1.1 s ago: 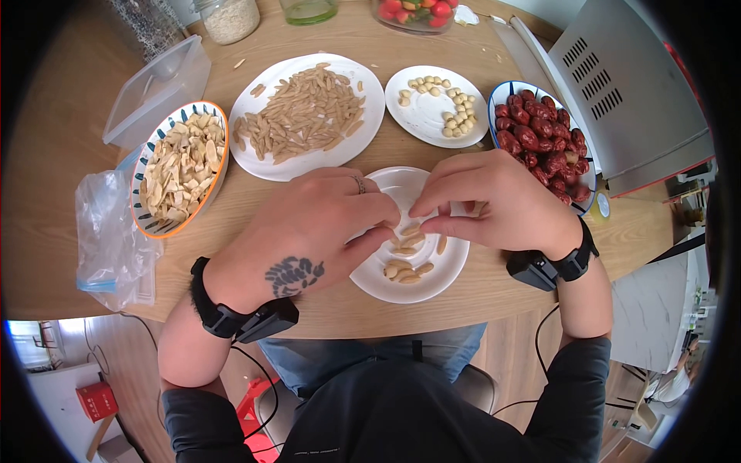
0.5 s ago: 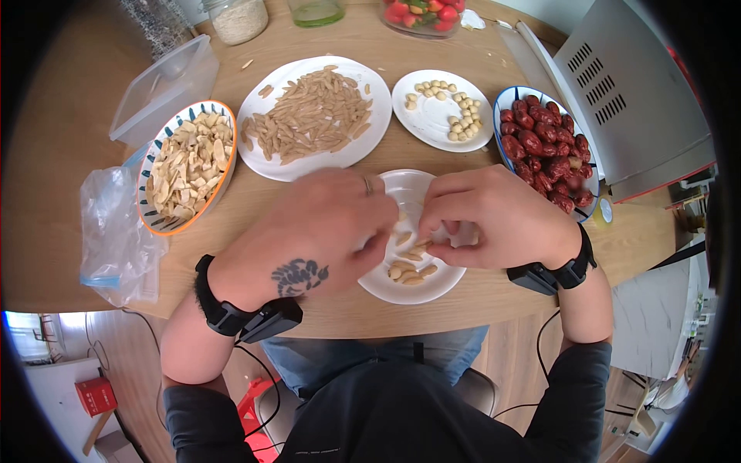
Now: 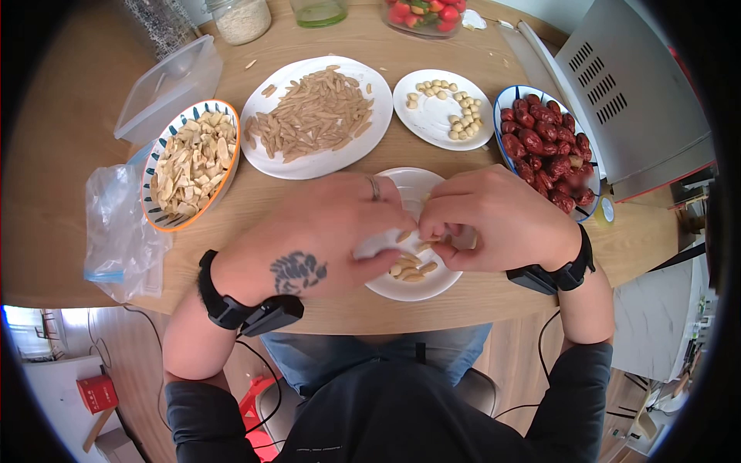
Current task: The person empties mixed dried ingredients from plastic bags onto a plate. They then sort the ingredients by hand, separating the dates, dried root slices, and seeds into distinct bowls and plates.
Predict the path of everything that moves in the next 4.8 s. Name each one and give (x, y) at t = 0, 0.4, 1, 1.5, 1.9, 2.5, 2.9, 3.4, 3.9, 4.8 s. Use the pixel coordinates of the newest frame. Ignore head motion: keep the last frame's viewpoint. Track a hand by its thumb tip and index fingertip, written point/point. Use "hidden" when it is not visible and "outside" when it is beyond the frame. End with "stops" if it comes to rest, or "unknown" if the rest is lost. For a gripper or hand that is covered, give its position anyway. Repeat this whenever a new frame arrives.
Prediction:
slender tan root piece: hidden hidden hidden hidden hidden (447, 241) (447, 241) (447, 243) (445, 234) (443, 217)
slender tan root piece: (425, 245) (429, 241) (412, 230) hidden hidden hidden hidden hidden hidden hidden
slender tan root piece: (427, 267) (427, 267) (427, 267) (427, 267) (424, 252) (416, 223) (411, 203) hidden hidden hidden
left hand: (388, 249)/(412, 227) (402, 261)/(407, 249) (408, 259)/(421, 226) (394, 249)/(411, 235) (369, 221)/(383, 211) (355, 175)/(372, 158) (401, 228)/(413, 203) (326, 138)/(339, 118) (406, 280)/(428, 269) (305, 125)/(316, 99)
right hand: (445, 244)/(442, 236) (449, 238)/(446, 228) (438, 231)/(441, 222) (439, 240)/(442, 229) (438, 252)/(433, 241) (441, 196)/(434, 189) (433, 206)/(424, 194) (459, 241)/(456, 223) (460, 222)/(448, 212) (456, 224)/(442, 212)

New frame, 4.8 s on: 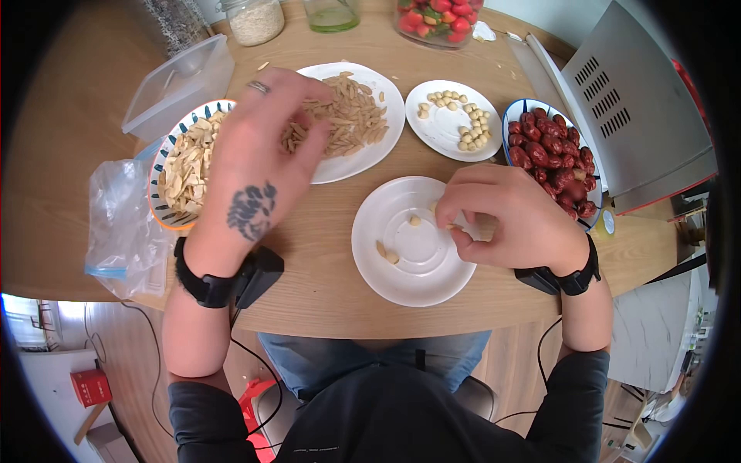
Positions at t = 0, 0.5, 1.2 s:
slender tan root piece: (453, 227) (430, 218) hidden
left hand: (321, 131)/(334, 106) (418, 235)/(429, 214) (368, 229)/(380, 216)
right hand: (464, 234)/(452, 222) (446, 221)/(468, 206) (424, 267)/(407, 267)

